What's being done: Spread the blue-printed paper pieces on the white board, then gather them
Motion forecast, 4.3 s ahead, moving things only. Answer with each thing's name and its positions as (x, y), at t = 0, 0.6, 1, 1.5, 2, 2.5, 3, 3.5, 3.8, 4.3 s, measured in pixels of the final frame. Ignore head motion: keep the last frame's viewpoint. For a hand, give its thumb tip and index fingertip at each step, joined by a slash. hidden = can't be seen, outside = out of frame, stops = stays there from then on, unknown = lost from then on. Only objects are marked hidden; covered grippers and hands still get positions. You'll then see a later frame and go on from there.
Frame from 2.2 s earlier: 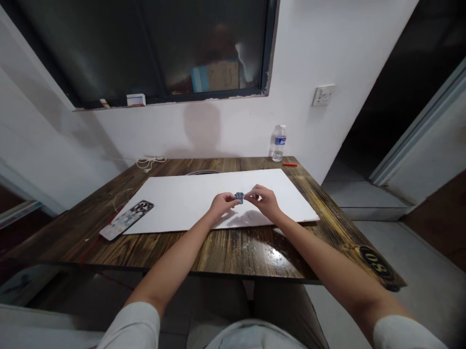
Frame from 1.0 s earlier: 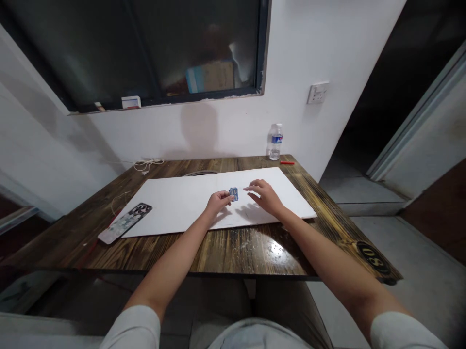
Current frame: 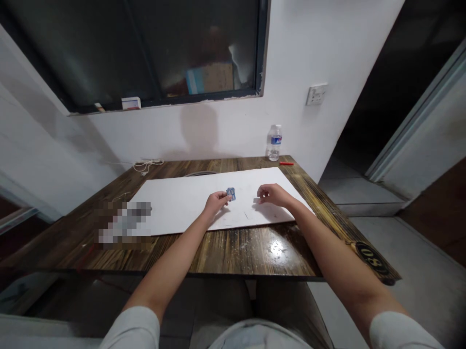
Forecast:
blue-printed paper piece: (258, 198) (241, 199) hidden hidden hidden hidden hidden hidden hidden hidden
blue-printed paper piece: hidden hidden hidden hidden (257, 199) (256, 199) (255, 199) (246, 196) (243, 199) hidden
left hand: (233, 197)/(230, 199) (239, 202)/(235, 204) (240, 204)/(236, 205) (235, 197)/(231, 201) (232, 195)/(229, 199) (233, 196)/(230, 199) (233, 196)/(229, 199) (236, 198)/(231, 201) (238, 201)/(233, 203) (238, 202)/(235, 204)
right hand: (257, 201)/(258, 199) (243, 200)/(240, 204) (244, 200)/(239, 202) (246, 196)/(240, 194) (261, 201)/(259, 193) (259, 201)/(255, 202) (255, 202)/(253, 201) (244, 204)/(243, 193) (241, 199)/(245, 201) (242, 200)/(237, 200)

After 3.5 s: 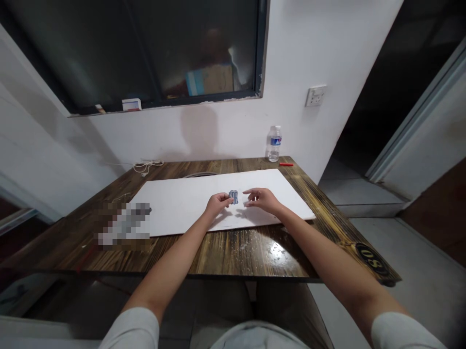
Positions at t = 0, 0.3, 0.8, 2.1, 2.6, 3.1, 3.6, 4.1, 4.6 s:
blue-printed paper piece: hidden hidden hidden (258, 202) (259, 203) (251, 196) hidden hidden hidden
right hand: (244, 205)/(243, 194) (241, 200)/(244, 201) (242, 201)/(236, 201) (258, 204)/(256, 205) (258, 206)/(259, 201) (251, 196)/(250, 197) (239, 202)/(245, 203) (248, 220)/(246, 210) (248, 219)/(247, 214)

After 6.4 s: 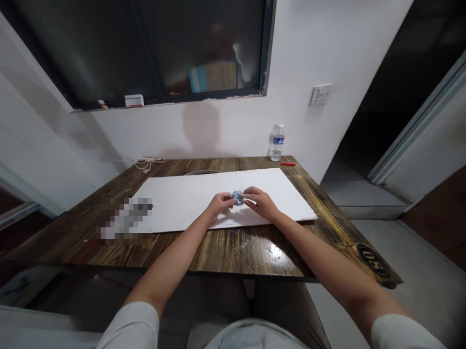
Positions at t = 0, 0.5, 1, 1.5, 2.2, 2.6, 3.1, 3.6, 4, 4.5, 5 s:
stack of blue-printed paper pieces: (237, 198) (234, 195) (232, 193) (233, 194) (240, 201) (231, 193) (229, 191) (236, 196) (238, 198) (248, 190) (247, 192)
blue-printed paper piece: hidden hidden (239, 218) (239, 211) (242, 201) hidden hidden hidden hidden hidden hidden
blue-printed paper piece: hidden hidden hidden hidden hidden hidden (232, 223) (241, 197) hidden hidden hidden
left hand: (239, 201)/(235, 203) (236, 197)/(232, 200) (234, 195)/(229, 198) (235, 197)/(231, 200) (240, 205)/(237, 206) (234, 194)/(229, 198) (231, 192)/(226, 197) (238, 199)/(232, 202) (240, 202)/(235, 206) (220, 188)/(223, 191) (224, 205)/(225, 206)
right hand: (243, 201)/(236, 196) (239, 207)/(238, 205) (241, 231)/(238, 221) (238, 209)/(241, 212) (240, 202)/(247, 199) (233, 220)/(239, 217) (232, 227)/(234, 228) (241, 196)/(245, 202) (238, 201)/(240, 203) (246, 192)/(249, 196) (245, 193)/(248, 197)

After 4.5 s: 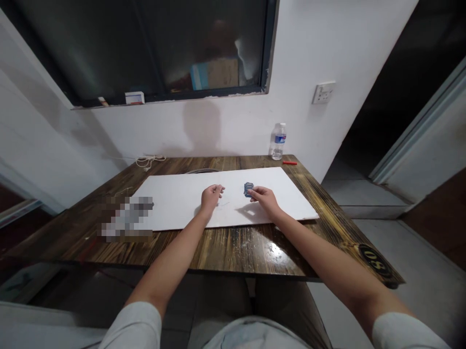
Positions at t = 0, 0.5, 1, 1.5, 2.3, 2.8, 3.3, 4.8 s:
blue-printed paper piece: hidden hidden (224, 201) (241, 199) hidden hidden hidden hidden
left hand: (221, 186)/(224, 190) (225, 203)/(226, 204) (223, 200)/(227, 198) (239, 200)/(239, 192) (233, 197)/(234, 195) (221, 210)/(227, 210) (223, 204)/(226, 206) (229, 200)/(232, 197)

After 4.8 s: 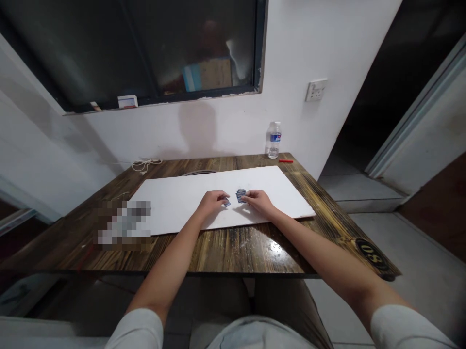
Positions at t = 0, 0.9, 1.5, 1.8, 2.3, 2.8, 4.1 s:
stack of blue-printed paper pieces: (241, 195) (237, 200) (237, 198) (227, 191) (224, 190) (223, 190) (229, 194)
blue-printed paper piece: (226, 203) (235, 202) hidden hidden hidden hidden hidden
blue-printed paper piece: hidden hidden hidden hidden hidden (251, 197) (242, 193)
left hand: (227, 201)/(230, 198) (238, 200)/(230, 193) (240, 202)/(236, 200) (231, 192)/(225, 193) (228, 191)/(222, 192) (227, 191)/(222, 192) (234, 196)/(227, 198)
right hand: (241, 198)/(245, 201) (236, 203)/(240, 206) (238, 202)/(242, 204) (245, 198)/(245, 190) (245, 203)/(246, 193) (251, 199)/(250, 195) (244, 196)/(241, 196)

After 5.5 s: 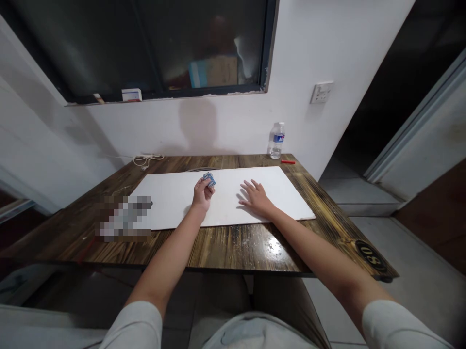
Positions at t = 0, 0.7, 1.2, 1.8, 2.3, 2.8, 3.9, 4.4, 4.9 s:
stack of blue-printed paper pieces: (208, 179) (215, 183) (218, 185) (224, 190) (233, 195) (237, 198) (243, 197) (238, 193) (239, 193)
blue-printed paper piece: hidden (245, 210) (245, 209) (250, 219) (242, 198) hidden hidden hidden hidden
left hand: (211, 180)/(208, 180) (217, 183)/(213, 183) (221, 186)/(215, 187) (227, 191)/(220, 193) (237, 198)/(231, 198) (240, 201)/(232, 201) (244, 202)/(238, 200) (242, 194)/(234, 195) (241, 194)/(235, 194)
right hand: (240, 201)/(240, 186) (243, 213)/(243, 209) (253, 226)/(241, 212) (251, 224)/(247, 227) (240, 197)/(241, 192) (239, 198)/(244, 196) (241, 197)/(244, 197) stops

